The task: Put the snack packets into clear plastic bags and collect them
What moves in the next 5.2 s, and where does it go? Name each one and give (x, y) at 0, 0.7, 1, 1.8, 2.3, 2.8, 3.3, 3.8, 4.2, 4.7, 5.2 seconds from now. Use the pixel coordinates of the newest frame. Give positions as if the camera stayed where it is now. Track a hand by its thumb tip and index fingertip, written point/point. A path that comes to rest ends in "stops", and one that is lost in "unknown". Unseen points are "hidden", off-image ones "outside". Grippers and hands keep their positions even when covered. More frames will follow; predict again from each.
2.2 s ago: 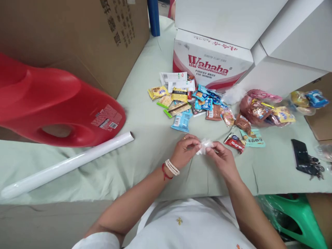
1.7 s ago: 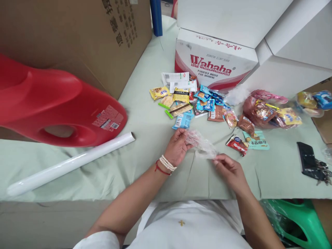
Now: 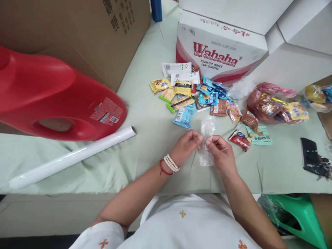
clear plastic bag: (206, 140) (203, 142) (206, 147) (208, 149) (210, 149) (203, 150) (214, 151) (208, 160) (209, 162) (207, 159) (207, 167)
red and white snack packet: (240, 140) (240, 140) (240, 140) (240, 140) (240, 140) (240, 140) (240, 140) (240, 140) (240, 139) (258, 138) (201, 145)
left hand: (202, 135)/(198, 140) (192, 127)/(187, 131) (208, 143)/(204, 141) (195, 144)/(186, 145) (193, 152)/(183, 144) (172, 150)/(167, 139) (194, 157)/(202, 154) (181, 165)/(183, 160) (180, 161)/(191, 154) (186, 177)/(187, 149) (185, 174)/(185, 149)
right hand: (207, 140)/(207, 141) (216, 139)/(218, 141) (214, 141)/(214, 142) (233, 143)/(230, 144) (233, 148)/(231, 147) (227, 147)/(228, 149) (233, 152)/(232, 154) (229, 155)/(229, 157) (245, 149)/(246, 143) (259, 143)/(255, 136) (202, 153)/(199, 136)

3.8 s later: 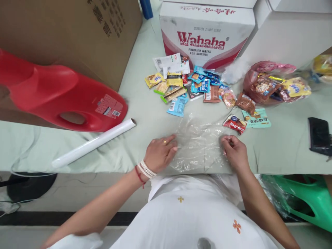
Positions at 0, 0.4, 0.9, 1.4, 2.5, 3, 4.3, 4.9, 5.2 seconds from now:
clear plastic bag: (200, 144) (202, 146) (201, 143) (200, 151) (191, 135) (191, 133) (199, 137) (197, 131) (208, 134)
red and white snack packet: (235, 124) (235, 124) (249, 120) (195, 131) (192, 138) (192, 138) (197, 139) (205, 135) (209, 133)
left hand: (175, 148)/(178, 145) (175, 146)/(185, 140) (182, 160)/(181, 135) (180, 157)/(179, 136) (163, 150)/(166, 152) (171, 132)/(155, 117) (193, 136)/(196, 141) (195, 136)/(193, 126) (204, 151)/(208, 128)
right hand: (221, 138)/(222, 141) (238, 132)/(241, 126) (247, 123)/(246, 118) (194, 137)/(191, 122) (215, 147)/(211, 148) (192, 118)/(191, 106) (198, 150)/(190, 146) (199, 138)/(194, 132) (208, 135)/(204, 129)

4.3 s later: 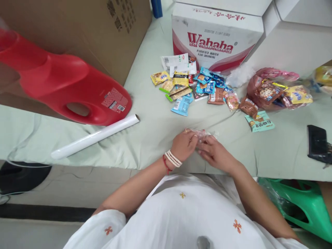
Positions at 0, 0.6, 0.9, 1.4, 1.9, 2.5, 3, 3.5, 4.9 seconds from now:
clear plastic bag: (202, 136) (200, 131) (210, 134) (276, 69) (259, 83) (284, 87) stops
red and white snack packet: (200, 139) (208, 135) (211, 133) (274, 70) (259, 83) (284, 87) stops
clear bowl of yellow and blue snacks: (324, 77) (324, 77) (324, 77) (324, 77) (324, 77) (324, 77) (329, 75) outside outside
left hand: (196, 135)/(199, 140) (198, 136)/(196, 126) (207, 151)/(213, 128) (170, 150)/(171, 144) (168, 150)/(171, 148) (168, 151)/(171, 150) (171, 151)/(173, 149) (172, 151)/(175, 150) (171, 153)/(175, 151)
right hand: (201, 149)/(193, 145) (203, 137)/(198, 131) (211, 135)/(208, 129) (288, 63)/(286, 63) (270, 71)/(266, 75) (315, 99)/(315, 100) (330, 83)/(327, 80) outside (236, 82)/(236, 80)

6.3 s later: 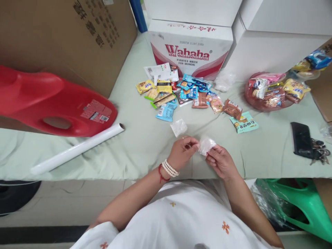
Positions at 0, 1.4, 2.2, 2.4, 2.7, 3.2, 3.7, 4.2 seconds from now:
clear plastic bag: (206, 145) (184, 140) (190, 144) (189, 145) (188, 142) (193, 153) (193, 157) (196, 160)
left hand: (199, 143)/(197, 144) (180, 136)/(176, 141) (179, 144)/(177, 150) (184, 151)/(182, 155) (181, 152)/(180, 148) (166, 162)/(174, 160) (186, 139)/(184, 143) (191, 142)/(185, 140)
right hand: (207, 148)/(207, 150) (189, 148)/(186, 148) (209, 138)/(207, 140) (198, 142)/(198, 142) (199, 142)/(200, 143) (206, 140)/(205, 140) (209, 138)/(205, 137) (195, 144)/(193, 144)

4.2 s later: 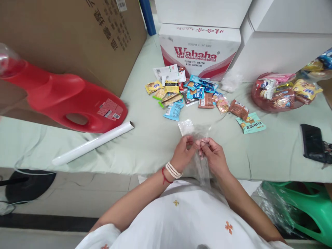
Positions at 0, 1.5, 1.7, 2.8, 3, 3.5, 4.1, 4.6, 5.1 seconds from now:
clear plastic bag: (202, 158) (215, 154) (210, 151) (210, 150) (214, 149) (208, 149) (208, 139) (209, 135) (206, 137)
brown snack packet with barcode: (206, 101) (206, 101) (206, 101) (212, 98) (218, 107) (209, 142) stops
left hand: (198, 140)/(192, 139) (191, 149)/(194, 142) (193, 151)/(196, 140) (198, 161)/(199, 142) (197, 161)/(198, 142) (180, 159)/(194, 149) (183, 144)/(183, 144) (184, 135)/(182, 133) (189, 135)/(190, 132)
right hand: (201, 142)/(200, 143) (237, 145)/(243, 136) (218, 145)/(221, 130) (216, 94)/(215, 92) (224, 104)/(221, 102) (220, 157)/(216, 143) (229, 143)/(228, 147) (219, 124)/(220, 124) (206, 128)/(203, 130)

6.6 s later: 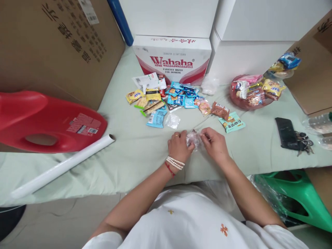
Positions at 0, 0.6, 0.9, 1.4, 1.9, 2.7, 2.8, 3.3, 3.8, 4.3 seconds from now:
clear plastic bag: (193, 140) (190, 137) (190, 136) (212, 129) (271, 82) (257, 86) stops
clear plastic bag: (172, 120) (172, 120) (172, 120) (172, 120) (172, 120) (172, 120) (171, 119) (182, 140) stops
brown snack packet with barcode: (193, 140) (190, 137) (190, 136) (212, 129) (271, 82) (257, 86) stops
left hand: (191, 142)/(187, 133) (187, 150)/(182, 127) (187, 150)/(183, 128) (164, 140)/(164, 132) (144, 169)/(145, 164) (144, 171)/(147, 168) (142, 171)/(146, 169) (181, 144)/(180, 143) (182, 138)/(181, 144) (179, 138)/(177, 141)
right hand: (201, 136)/(198, 135) (197, 141)/(193, 135) (193, 138)/(191, 133) (218, 128)/(217, 124) (279, 72)/(273, 75) (188, 111)/(185, 110) (177, 120)/(175, 119) (180, 139)/(182, 141) (180, 149)/(181, 148) (184, 141)/(185, 145)

